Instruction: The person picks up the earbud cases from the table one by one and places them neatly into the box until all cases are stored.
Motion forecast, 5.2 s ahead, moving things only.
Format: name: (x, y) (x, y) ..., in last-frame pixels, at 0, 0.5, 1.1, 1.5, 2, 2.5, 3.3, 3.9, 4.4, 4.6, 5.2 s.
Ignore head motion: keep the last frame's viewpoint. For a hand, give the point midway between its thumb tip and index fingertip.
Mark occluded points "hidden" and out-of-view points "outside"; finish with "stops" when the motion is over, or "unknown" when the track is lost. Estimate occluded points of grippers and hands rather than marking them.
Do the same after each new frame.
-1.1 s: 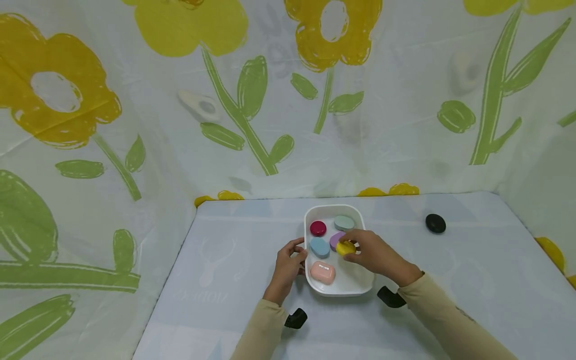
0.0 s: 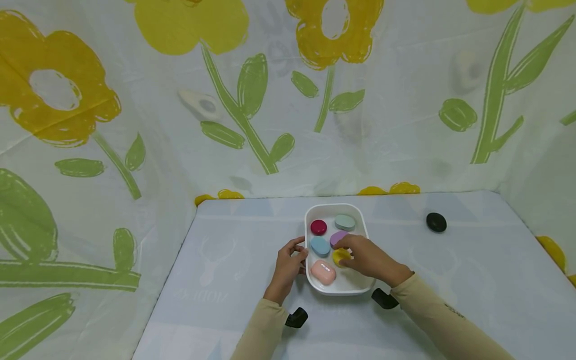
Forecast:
black oval earbud case: (436, 222) (436, 222) (436, 222) (435, 222) (430, 226) (419, 233) (384, 227) (357, 244) (352, 262) (352, 266) (351, 280)
right hand: (336, 259) (376, 231) (425, 222) (432, 223) (426, 226) (416, 235) (381, 229) (350, 247) (345, 268) (345, 272) (346, 274)

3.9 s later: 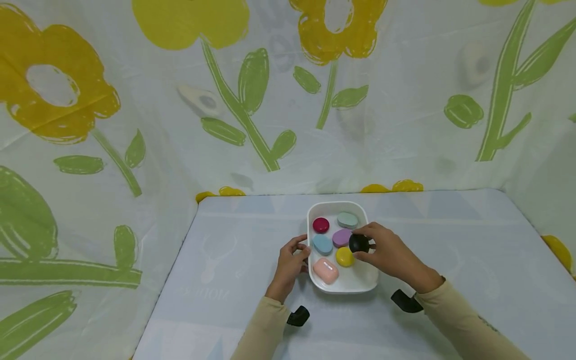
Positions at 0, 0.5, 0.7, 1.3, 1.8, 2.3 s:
black oval earbud case: (359, 243) (354, 261) (354, 265) (353, 279) stops
right hand: (352, 246) (347, 267) (347, 271) (348, 273) (360, 259) (384, 254)

